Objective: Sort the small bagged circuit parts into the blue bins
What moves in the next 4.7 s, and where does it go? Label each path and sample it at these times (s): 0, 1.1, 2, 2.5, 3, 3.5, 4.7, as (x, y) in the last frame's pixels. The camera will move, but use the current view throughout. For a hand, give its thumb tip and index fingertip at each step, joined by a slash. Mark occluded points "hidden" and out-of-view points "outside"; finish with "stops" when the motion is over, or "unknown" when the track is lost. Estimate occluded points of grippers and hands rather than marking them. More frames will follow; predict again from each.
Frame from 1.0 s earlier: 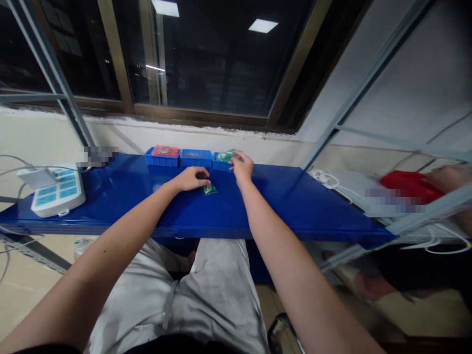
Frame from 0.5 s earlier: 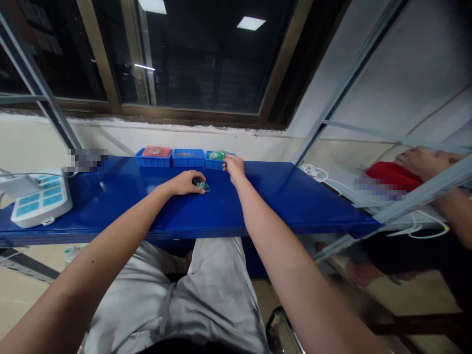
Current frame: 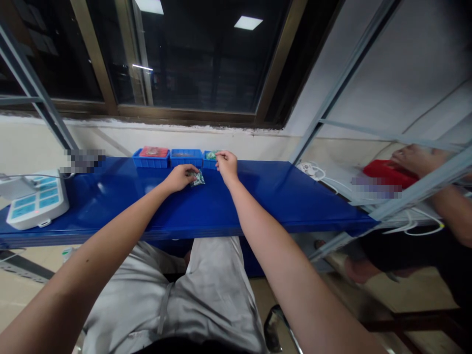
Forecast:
bagged green circuit board: (198, 179) (198, 170) (196, 170) (200, 163) (210, 149) hidden (219, 156)
left hand: (197, 179)/(199, 174) (194, 172)/(192, 171) (193, 168)/(188, 164) (191, 169)/(189, 168) (185, 190)/(186, 180) (183, 179)/(188, 172) (192, 169)/(193, 172)
right hand: (216, 156)/(214, 155) (199, 167)/(199, 167) (195, 169)/(199, 163) (202, 161)/(205, 156) (212, 150)/(209, 145) (205, 150)/(202, 149) (195, 160)/(195, 166)

